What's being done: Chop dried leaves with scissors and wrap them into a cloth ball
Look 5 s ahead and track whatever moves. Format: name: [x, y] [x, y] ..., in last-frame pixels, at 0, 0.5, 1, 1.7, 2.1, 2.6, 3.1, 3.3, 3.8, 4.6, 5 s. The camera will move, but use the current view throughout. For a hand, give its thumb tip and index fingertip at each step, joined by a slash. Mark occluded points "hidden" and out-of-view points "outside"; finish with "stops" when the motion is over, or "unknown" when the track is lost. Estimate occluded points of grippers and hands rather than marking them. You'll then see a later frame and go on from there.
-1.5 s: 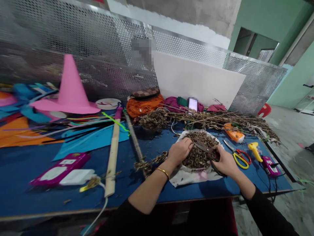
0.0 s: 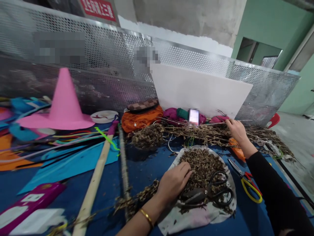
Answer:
dried leafy stem: [135, 199] [131, 199] [155, 177] [163, 171] [161, 177] [160, 172] [162, 175] [161, 175] [162, 176] [158, 177] [159, 178]
left hand: [191, 171]/[190, 173] [191, 170]/[193, 160] [211, 163]/[217, 149] [208, 173]/[212, 148] [209, 169]/[206, 158] [202, 160]/[198, 159] unknown
right hand: [229, 125]/[225, 122] [216, 146]/[214, 142] [212, 159]/[208, 148] [207, 165]/[205, 160] [207, 166]/[205, 162] [207, 167]/[207, 152] [208, 165]/[205, 158] [209, 163]/[207, 155] [209, 164]/[206, 160] [223, 175]/[221, 171] [225, 193]/[213, 177]

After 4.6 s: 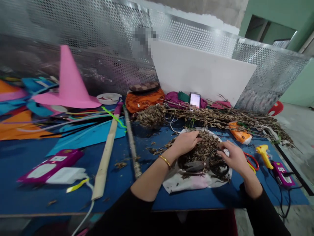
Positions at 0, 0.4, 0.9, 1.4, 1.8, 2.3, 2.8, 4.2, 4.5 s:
black metal scissors: [206, 165] [207, 165] [212, 159] [216, 140] [216, 149] [214, 151] [211, 152] stops
dried leafy stem: [161, 149] [161, 151] [157, 151] [158, 151] [162, 152] [156, 160] [151, 167] [148, 168] [149, 166]
left hand: [200, 139]/[198, 138] [201, 137]/[197, 138] [200, 132]/[197, 138] [199, 135]/[196, 139] [201, 139]/[200, 143] [201, 142]/[199, 148] [199, 147]/[197, 154] [198, 146]/[196, 154] [198, 144]/[197, 151]
right hand: [220, 152]/[218, 148] [222, 167]/[211, 154] [224, 167]/[214, 153] [214, 150]/[217, 140] [212, 155]/[213, 145] [216, 159]/[212, 150] [213, 161]/[211, 151] [214, 161]/[211, 152] [213, 158]/[211, 151]

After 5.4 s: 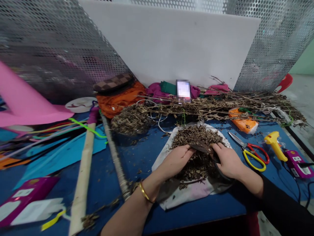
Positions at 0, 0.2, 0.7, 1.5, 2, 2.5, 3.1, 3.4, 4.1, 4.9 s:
left hand: [195, 148]/[196, 153] [195, 146]/[197, 152] [196, 147]/[199, 152] [194, 146]/[196, 151] [195, 146]/[195, 155] [196, 149]/[199, 155] [194, 149]/[193, 158] [196, 148]/[193, 158] [196, 149]/[195, 157] [199, 151]/[203, 151]

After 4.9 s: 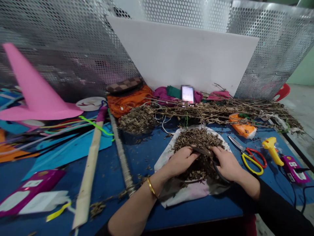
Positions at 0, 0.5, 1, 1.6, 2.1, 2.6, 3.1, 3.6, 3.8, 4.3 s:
left hand: [200, 152]/[203, 153] [198, 151]/[198, 158] [199, 151]/[197, 158] [198, 150]/[197, 155] [198, 153]/[200, 152] [198, 152]/[194, 150] [198, 153]/[196, 157] stops

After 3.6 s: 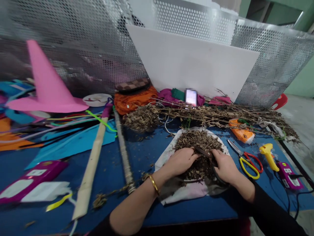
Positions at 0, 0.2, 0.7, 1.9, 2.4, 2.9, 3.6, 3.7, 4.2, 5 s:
left hand: [199, 153]/[195, 158] [200, 153]/[195, 159] [200, 154]/[195, 158] [199, 152]/[199, 155] [200, 153]/[198, 157] [200, 152]/[197, 158] [202, 153]/[196, 158] [202, 153]/[196, 159] [201, 151]/[196, 154] [200, 152]/[202, 150]

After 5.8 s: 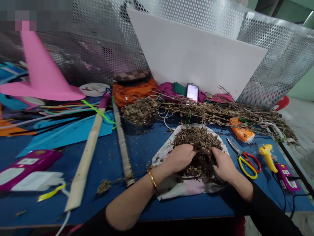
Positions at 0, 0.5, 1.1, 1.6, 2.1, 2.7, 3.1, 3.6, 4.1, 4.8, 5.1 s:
left hand: [196, 149]/[193, 156] [196, 150]/[194, 156] [198, 150]/[192, 156] [197, 150]/[192, 156] [193, 144]/[195, 145] [196, 148]/[193, 155] [194, 147]/[191, 152] [195, 148]/[193, 154] [196, 148]/[193, 154] [197, 150]/[194, 154] [195, 147]/[193, 150]

